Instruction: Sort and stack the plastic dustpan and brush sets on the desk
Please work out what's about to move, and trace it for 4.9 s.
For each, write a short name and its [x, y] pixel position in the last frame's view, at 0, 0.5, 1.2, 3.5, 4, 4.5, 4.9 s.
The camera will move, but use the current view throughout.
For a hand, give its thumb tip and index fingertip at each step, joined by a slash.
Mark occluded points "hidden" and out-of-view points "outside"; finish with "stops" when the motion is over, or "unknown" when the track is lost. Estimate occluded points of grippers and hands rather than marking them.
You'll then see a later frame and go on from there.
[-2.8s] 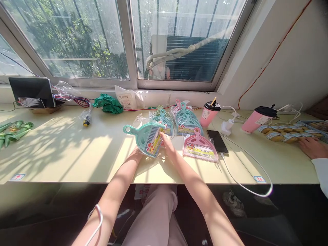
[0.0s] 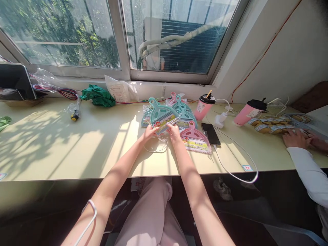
teal dustpan and brush set: [162, 117] [162, 117] [156, 114] [159, 116] [155, 118] [154, 118] [152, 120]
left hand: [162, 128]/[161, 125] [160, 128]/[160, 126] [154, 123]/[154, 120] [151, 120]/[150, 119] unknown
right hand: [166, 124]/[170, 122] [165, 124]/[168, 123] [161, 120]/[160, 121] unknown

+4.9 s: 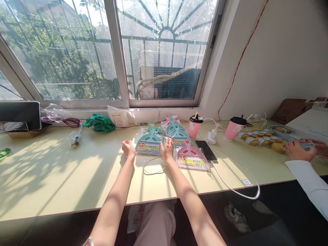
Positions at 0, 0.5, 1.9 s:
teal dustpan and brush set: [150, 141] [152, 141] [154, 133]
left hand: [131, 141]/[129, 141] [140, 141]/[134, 139] [131, 135]/[129, 133]
right hand: [161, 142]/[163, 138] [159, 144]/[165, 137] [168, 131]/[169, 127]

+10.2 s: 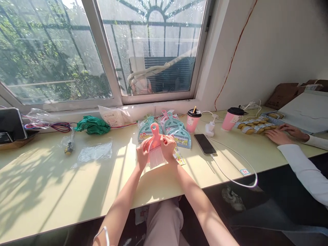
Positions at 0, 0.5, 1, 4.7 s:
pink dustpan: [152, 148] [143, 151] [135, 153] [143, 140]
small pink brush: [156, 146] [164, 149] [170, 151] [145, 140]
yellow label card: [179, 159] [179, 159] [179, 159] [150, 143]
right hand: [163, 136]/[161, 145] [167, 136]/[166, 143] [175, 144]/[176, 143] [149, 141]/[152, 141]

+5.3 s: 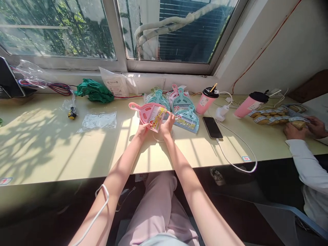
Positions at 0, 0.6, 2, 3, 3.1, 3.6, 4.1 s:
pink dustpan: [150, 115] [153, 116] [154, 117] [151, 117] [151, 117] [154, 111] [158, 110]
small pink brush: [152, 115] [154, 116] [155, 116] [151, 116] [151, 116] [154, 111] [159, 111]
clear plastic bag: [99, 120] [99, 120] [106, 124] [137, 109] [138, 108] [144, 106] [155, 108]
left hand: [153, 124]/[151, 117] [155, 125]/[153, 116] [118, 128]/[119, 127] [144, 112]/[147, 111] [147, 115]/[149, 111] [138, 105]/[154, 107] [159, 120]/[156, 110]
right hand: [159, 118]/[165, 112] [160, 119]/[160, 118] [159, 120]/[160, 119] [153, 120]/[156, 119] [154, 120]/[156, 119] [159, 118]/[159, 118] [163, 116]/[163, 115]

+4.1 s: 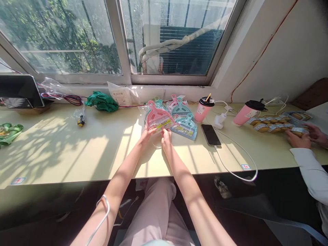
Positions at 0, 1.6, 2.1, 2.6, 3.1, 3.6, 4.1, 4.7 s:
pink dustpan: [157, 118] [139, 126] [156, 118] [157, 118] [155, 119] [147, 120] [150, 124] [150, 121]
small pink brush: [158, 119] [141, 127] [157, 119] [158, 118] [156, 119] [148, 120] [150, 124] [150, 121]
yellow label card: [161, 125] [145, 132] [160, 124] [160, 122] [159, 123] [150, 124] [151, 128] [152, 125]
clear plastic bag: [154, 116] [140, 118] [152, 119] [154, 121] [153, 122] [147, 123] [149, 126] [150, 123]
left hand: [158, 127]/[156, 118] [147, 125]/[149, 128] [149, 122]/[150, 116] [156, 129]/[154, 119] [153, 128]/[151, 119] [143, 127]/[144, 120] [144, 126]/[145, 121] [148, 130]/[139, 118]
right hand: [162, 124]/[162, 122] [147, 130]/[148, 128] [161, 125]/[162, 121] [164, 125]/[165, 120] [164, 123]/[163, 124] [165, 124]/[162, 122] [163, 124]/[162, 125] [163, 124]/[162, 125]

